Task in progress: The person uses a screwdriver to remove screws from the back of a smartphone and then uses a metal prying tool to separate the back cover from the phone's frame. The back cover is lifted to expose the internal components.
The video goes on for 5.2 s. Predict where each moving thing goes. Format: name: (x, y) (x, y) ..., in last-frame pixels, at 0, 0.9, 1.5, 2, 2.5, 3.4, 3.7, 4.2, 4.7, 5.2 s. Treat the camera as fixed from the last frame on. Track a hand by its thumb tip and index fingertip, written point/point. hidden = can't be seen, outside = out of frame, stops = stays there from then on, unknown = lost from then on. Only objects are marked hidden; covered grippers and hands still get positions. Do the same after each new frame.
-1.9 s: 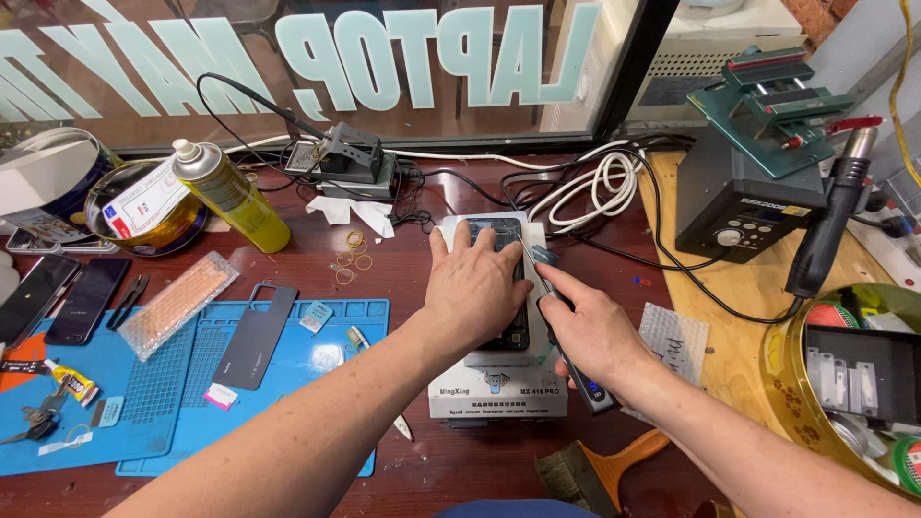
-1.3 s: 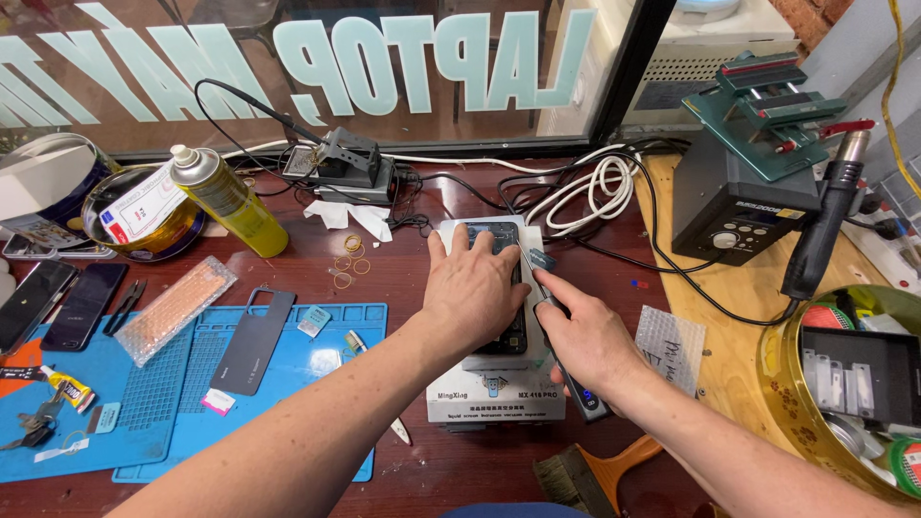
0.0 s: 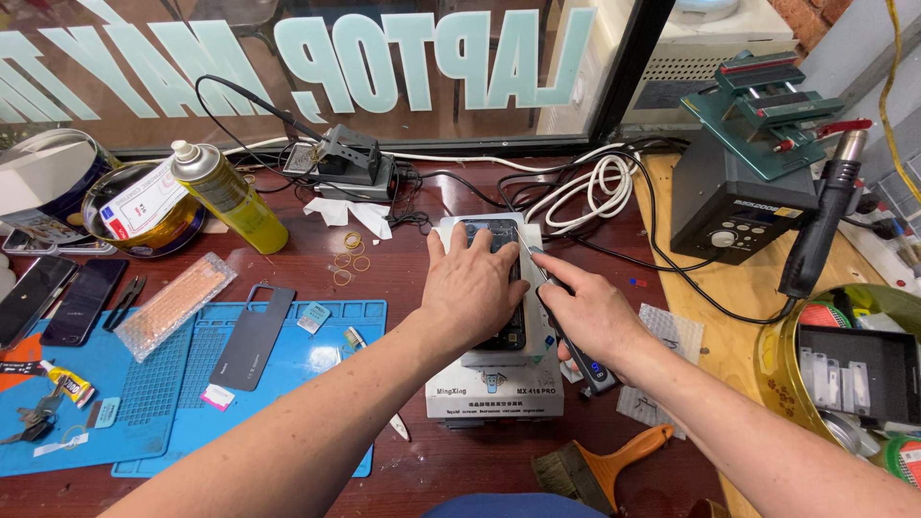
black electric rotary tool with thin metal rod: (574, 335) (579, 315) (570, 318) (570, 319) (577, 317) (578, 322) (580, 324) (581, 324) (616, 298) (610, 283)
left hand: (523, 288)/(510, 253) (521, 289)/(509, 250) (519, 295)/(500, 257) (520, 292)/(500, 255) (521, 293)/(500, 256) (522, 293)/(499, 256) (522, 293)/(499, 256) (522, 294)/(499, 257) (505, 255)/(483, 200) (433, 245)/(419, 249)
right hand: (542, 287)/(536, 254) (535, 274)/(520, 247) (532, 274)/(516, 249) (534, 274)/(522, 249) (537, 275)/(525, 248) (542, 278)/(531, 249) (542, 279)/(531, 249) (544, 281)/(535, 252) (571, 254)/(545, 219) (538, 276)/(501, 251)

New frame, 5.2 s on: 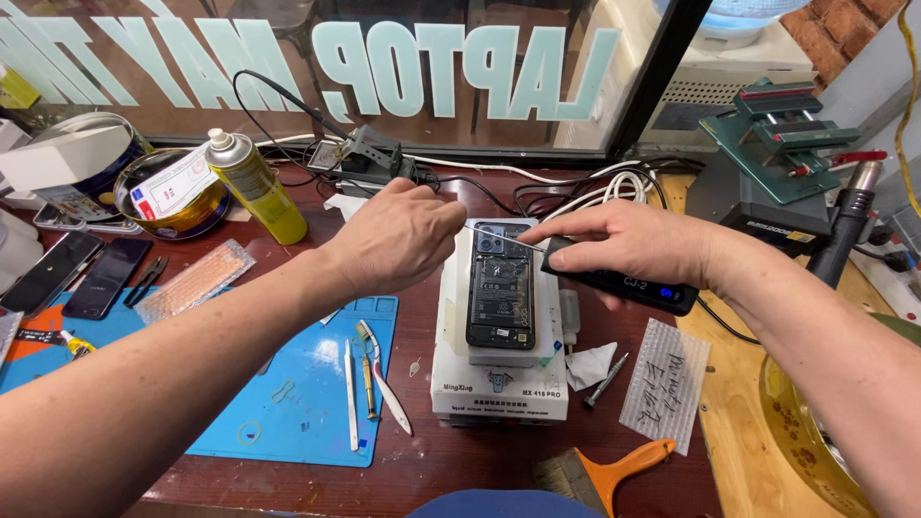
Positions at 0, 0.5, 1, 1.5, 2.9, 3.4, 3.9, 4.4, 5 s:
black smartphone with exposed internals: (501, 285) (501, 285) (501, 285) (508, 280) (451, 227) (487, 289) (491, 282) (483, 281) (483, 280)
black electric rotary tool with thin metal rod: (616, 276) (636, 275) (605, 296) (586, 318) (577, 310) (618, 324) (633, 371) (627, 358) (625, 346)
left hand: (450, 232)/(436, 235) (292, 206)/(295, 210) (460, 271)/(440, 259) (550, 290)/(485, 220) (466, 247)/(425, 191) (481, 324)/(474, 282) (539, 309)/(497, 256) (550, 299)/(505, 260) (552, 300)/(507, 262)
right hand: (547, 265)/(514, 241) (574, 243)/(555, 221) (564, 253)/(565, 234) (547, 286)/(552, 262) (547, 296)/(549, 266) (587, 275)/(586, 250) (585, 327)/(572, 291) (581, 318)/(566, 284) (578, 307)/(564, 274)

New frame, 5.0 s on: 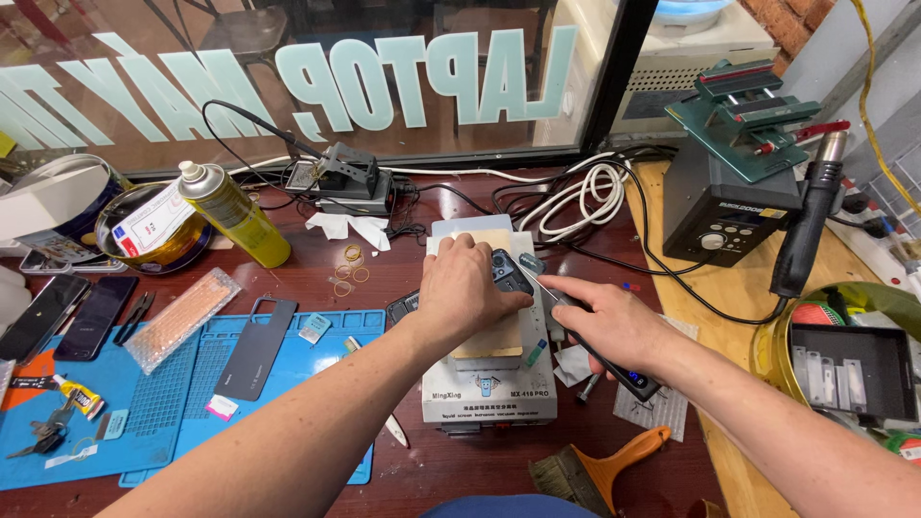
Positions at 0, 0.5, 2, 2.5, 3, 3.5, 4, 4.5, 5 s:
black electric rotary tool with thin metal rod: (603, 347) (602, 340) (573, 367) (581, 366) (590, 380) (607, 394) (606, 388) (594, 368) (597, 349)
right hand: (553, 312)/(538, 279) (552, 309)/(535, 277) (529, 322)/(525, 292) (540, 325)/(534, 291) (549, 338)/(541, 303) (560, 346)/(550, 313) (560, 343)/(550, 309) (550, 328)/(540, 295) (549, 312)/(538, 282)

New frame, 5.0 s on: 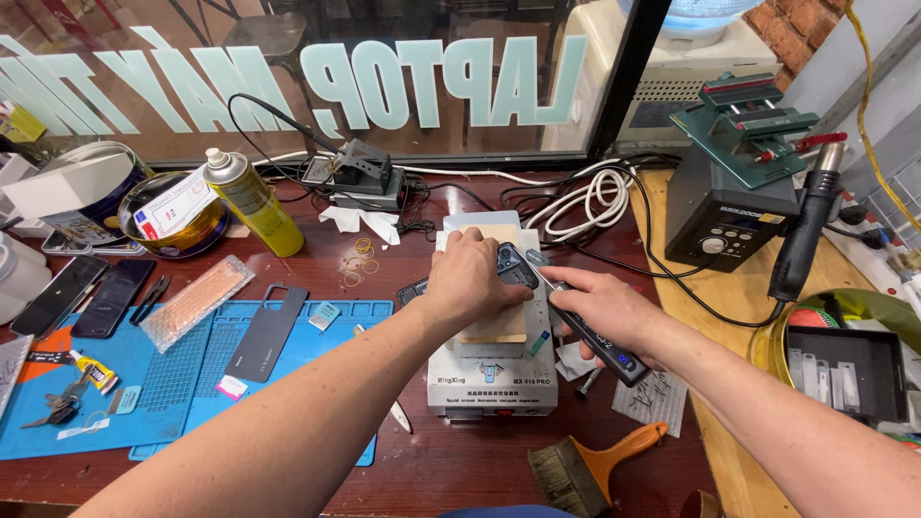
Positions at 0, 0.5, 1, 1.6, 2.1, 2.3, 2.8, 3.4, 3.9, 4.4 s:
black smartphone with exposed internals: (468, 282) (464, 282) (467, 288) (454, 280) (428, 271) (447, 260) (457, 268) (456, 259) stops
black electric rotary tool with thin metal rod: (596, 332) (573, 298) (565, 309) (560, 324) (580, 326) (593, 345) (608, 371) (620, 357) (627, 344) (624, 342)
left hand: (528, 300)/(491, 262) (523, 297)/(487, 243) (412, 303)/(423, 316) (395, 288)/(408, 291) (374, 216)/(395, 229) (405, 207)/(418, 224) (421, 222)/(427, 240) (520, 303)/(483, 272) (513, 302)/(499, 281) (513, 302)/(500, 286)
right hand: (552, 295)/(541, 269) (536, 285)/(542, 241) (517, 295)/(549, 242) (513, 314)/(546, 261) (548, 279)/(555, 260) (558, 300)/(559, 269) (560, 329)/(547, 293) (567, 320)/(543, 291) (569, 318)/(549, 287) (568, 317)/(546, 281)

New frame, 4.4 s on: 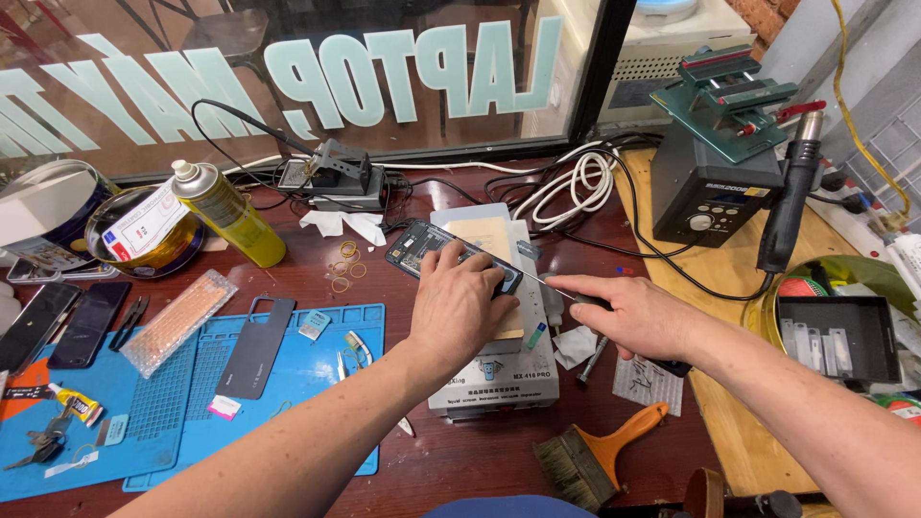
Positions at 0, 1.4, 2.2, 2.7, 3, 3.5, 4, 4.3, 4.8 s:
black electric rotary tool with thin metal rod: (627, 335) (608, 328) (578, 309) (585, 317) (580, 304) (565, 295) (561, 298) (575, 307) (597, 320)
right hand: (570, 314)/(543, 279) (555, 308)/(530, 274) (524, 290)/(506, 265) (532, 294)/(513, 263) (525, 284)/(505, 259) (513, 277)/(491, 252) (509, 279)/(488, 256) (516, 285)/(499, 263) (540, 290)/(520, 264)

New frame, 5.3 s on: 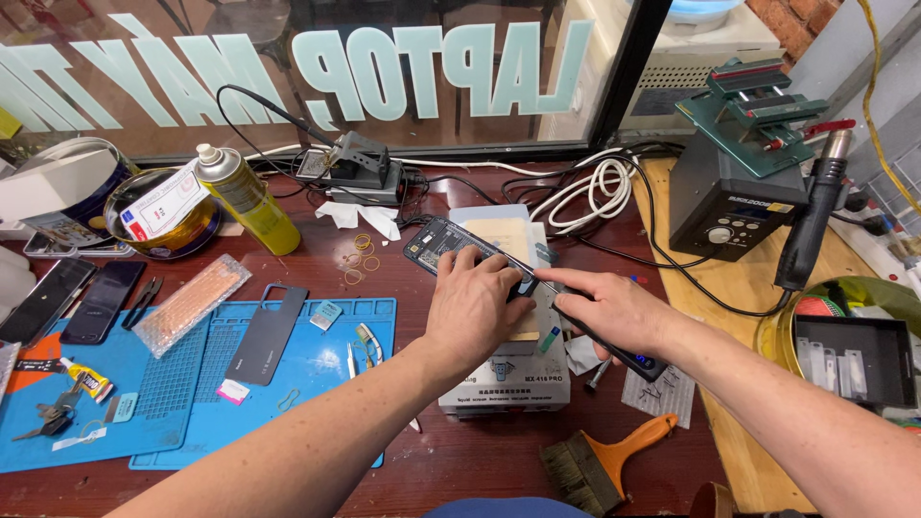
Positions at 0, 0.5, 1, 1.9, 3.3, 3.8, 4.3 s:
black electric rotary tool with thin metal rod: (609, 334) (627, 348) (646, 371) (642, 380) (603, 307) (646, 370) (644, 385)
left hand: (528, 305)/(517, 282) (530, 305)/(517, 284) (529, 305)/(517, 283) (527, 305)/(515, 283) (246, 205)/(252, 209) (427, 248)/(414, 226) (539, 300)/(507, 273)
right hand: (556, 302)/(534, 273) (571, 312)/(550, 282) (592, 331)/(568, 295) (598, 333)/(583, 303) (531, 276)/(505, 239) (590, 332)/(574, 294) (590, 343)/(572, 308)

